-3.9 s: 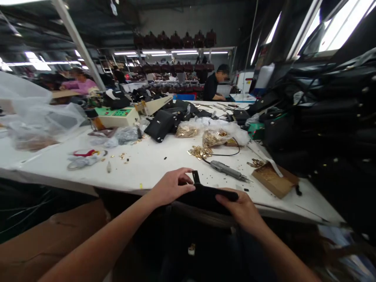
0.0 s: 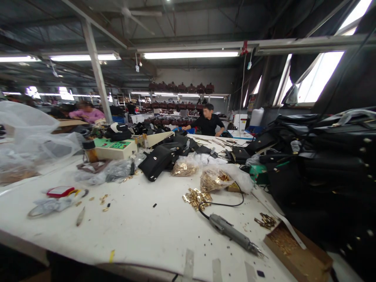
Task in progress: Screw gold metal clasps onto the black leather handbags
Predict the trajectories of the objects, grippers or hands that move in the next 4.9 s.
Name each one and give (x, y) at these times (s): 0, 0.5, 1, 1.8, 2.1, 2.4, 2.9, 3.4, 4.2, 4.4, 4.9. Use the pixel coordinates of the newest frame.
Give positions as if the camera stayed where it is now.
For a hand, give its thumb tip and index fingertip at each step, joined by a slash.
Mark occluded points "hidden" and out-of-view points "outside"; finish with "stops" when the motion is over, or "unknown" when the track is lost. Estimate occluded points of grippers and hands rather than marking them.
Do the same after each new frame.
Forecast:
gold metal clasp: hidden hidden hidden (186, 198) (187, 194) (190, 202) (224, 248) outside (223, 256) stops

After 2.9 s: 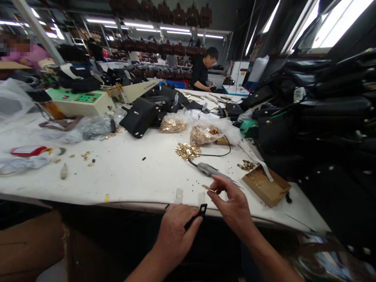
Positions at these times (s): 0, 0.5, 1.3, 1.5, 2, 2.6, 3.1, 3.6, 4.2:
black leather handbag: (207, 249) (216, 265) (205, 240) (203, 238) (203, 236) (205, 235) (205, 235) (203, 228) (204, 224)
gold metal clasp: (206, 187) (219, 213) (205, 193) stops
left hand: (200, 216)/(201, 216) (208, 226)/(213, 222) (202, 199)/(204, 192) (201, 196)/(204, 191) (200, 196)/(205, 191) (201, 198)/(206, 194) (201, 198)/(205, 199) (201, 199)/(205, 197) (200, 202)/(203, 207)
right hand: (211, 191)/(211, 177) (226, 215)/(226, 198) (209, 192)/(206, 191) (207, 191)/(204, 187) (209, 195)/(207, 181) (211, 196)/(209, 184) (209, 197)/(207, 188) (207, 187)/(206, 180) (206, 188)/(205, 184)

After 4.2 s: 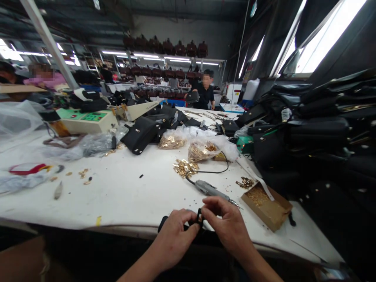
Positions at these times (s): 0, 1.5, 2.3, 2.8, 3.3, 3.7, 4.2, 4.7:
black leather handbag: (201, 252) (198, 268) (202, 259) (201, 254) stops
gold metal clasp: (200, 217) (199, 241) (199, 219) (198, 211) stops
left hand: (197, 226)/(200, 231) (194, 269)/(195, 246) (196, 243)/(197, 227) (195, 234)/(200, 222) (197, 231)/(199, 222) (198, 231)/(200, 221) (198, 231)/(201, 223) (198, 231)/(199, 225)
right hand: (203, 209)/(202, 205) (200, 233)/(200, 223) (199, 213)/(202, 208) (198, 205)/(199, 203) (201, 206)/(200, 204) (202, 210)/(200, 208) (201, 213)/(199, 214) (200, 213)/(199, 216)

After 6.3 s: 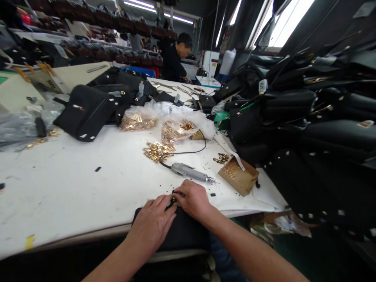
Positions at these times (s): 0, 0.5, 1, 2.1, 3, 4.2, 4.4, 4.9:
gray electric screwdriver: (190, 172) (189, 172) (196, 159) (195, 172) (195, 173) (189, 161) (187, 163) (184, 164)
left hand: (171, 213)/(177, 206) (172, 212)/(178, 207) (179, 218)/(177, 208) (179, 216)/(178, 209) (179, 216)/(179, 207) (181, 220)/(176, 208) stops
right hand: (175, 194)/(174, 194) (193, 182)/(193, 174) (195, 164)/(193, 162) (186, 168)/(189, 173) (185, 170)/(187, 175) (170, 165)/(175, 167) (166, 169)/(172, 171) (163, 172)/(170, 174)

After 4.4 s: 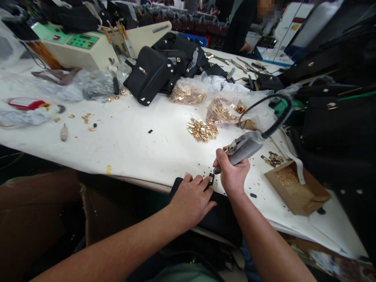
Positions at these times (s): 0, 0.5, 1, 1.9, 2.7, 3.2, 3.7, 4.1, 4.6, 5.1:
black leather handbag: (211, 213) (211, 213) (211, 214) (209, 212) (176, 193) (210, 216) (211, 213) (212, 212) (215, 216) (211, 216)
gray electric screwdriver: (240, 150) (235, 150) (237, 151) (225, 151) (220, 164) (225, 156) (333, 173) (315, 171) (313, 175) (256, 169)
left hand: (216, 204)/(212, 191) (216, 204)/(212, 191) (216, 204)/(211, 192) (215, 204)/(210, 192) (211, 207)/(210, 193) (215, 204)/(213, 193) (213, 197)/(214, 189) (213, 196)/(214, 189) (220, 205)/(215, 193) (219, 202)/(215, 191)
right hand: (218, 149)/(221, 154) (213, 152)/(217, 156) (214, 153)/(217, 157) (206, 156)/(210, 165) (204, 161)/(208, 168) (207, 161)/(213, 160) (312, 163)/(305, 167) (294, 161)/(290, 167) (289, 162)/(283, 169) (240, 161)/(236, 170)

